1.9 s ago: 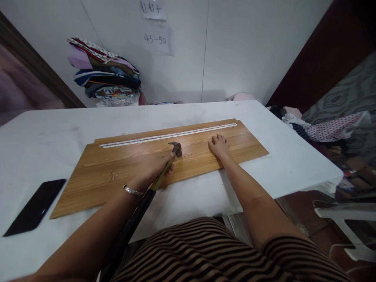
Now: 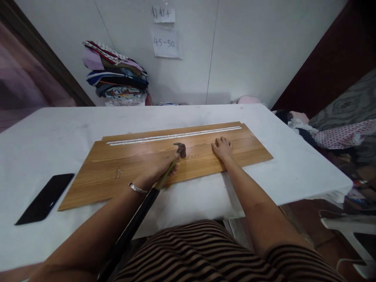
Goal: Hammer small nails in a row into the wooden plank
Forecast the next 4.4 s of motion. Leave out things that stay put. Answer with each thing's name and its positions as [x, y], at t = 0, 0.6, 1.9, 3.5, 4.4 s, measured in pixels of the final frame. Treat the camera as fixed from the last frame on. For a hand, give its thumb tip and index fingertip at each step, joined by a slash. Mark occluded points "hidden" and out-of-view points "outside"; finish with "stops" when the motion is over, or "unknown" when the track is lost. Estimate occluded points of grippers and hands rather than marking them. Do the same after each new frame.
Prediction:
claw hammer with yellow and black handle: [154, 190] [154, 189] [155, 189] [155, 189] [160, 183]
left hand: [178, 154]/[179, 161] [178, 154]/[179, 161] [178, 153]/[179, 160] [180, 153]/[181, 160] [177, 145]/[178, 150]

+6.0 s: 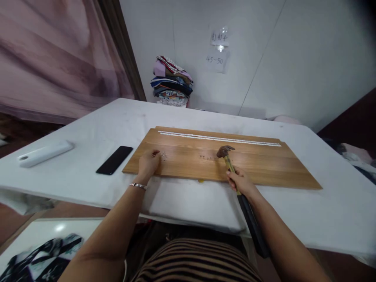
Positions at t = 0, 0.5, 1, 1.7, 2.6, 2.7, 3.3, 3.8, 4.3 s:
claw hammer with yellow and black handle: [241, 196] [254, 183] [254, 181] [253, 180] [250, 180] [250, 180] [251, 180] [247, 185] [247, 192]
small metal nail: hidden [167, 153] [168, 152] hidden hidden hidden hidden [223, 159] [223, 159]
left hand: [159, 153]/[160, 153] [162, 154]/[162, 156] [162, 153]/[161, 154] [167, 148]/[166, 151] [217, 153]/[220, 150] [217, 154]/[220, 150] [219, 154]/[224, 152] [217, 156]/[216, 151] [213, 165]/[211, 167]
right hand: [225, 172]/[229, 174] [250, 164]/[249, 161] [251, 162]/[249, 160] [248, 162]/[247, 160] [243, 161]/[244, 159] [244, 161]/[244, 159] [244, 160]/[244, 159] [238, 163]/[235, 160] [237, 166]/[232, 157]

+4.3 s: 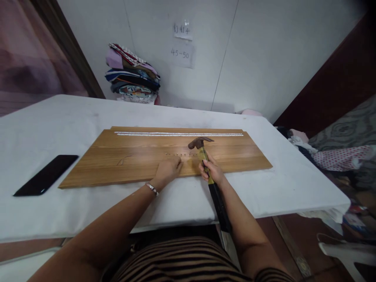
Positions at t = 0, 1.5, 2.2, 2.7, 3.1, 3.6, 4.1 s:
right hand: [201, 160]/[198, 152] [196, 160]/[195, 149] stops

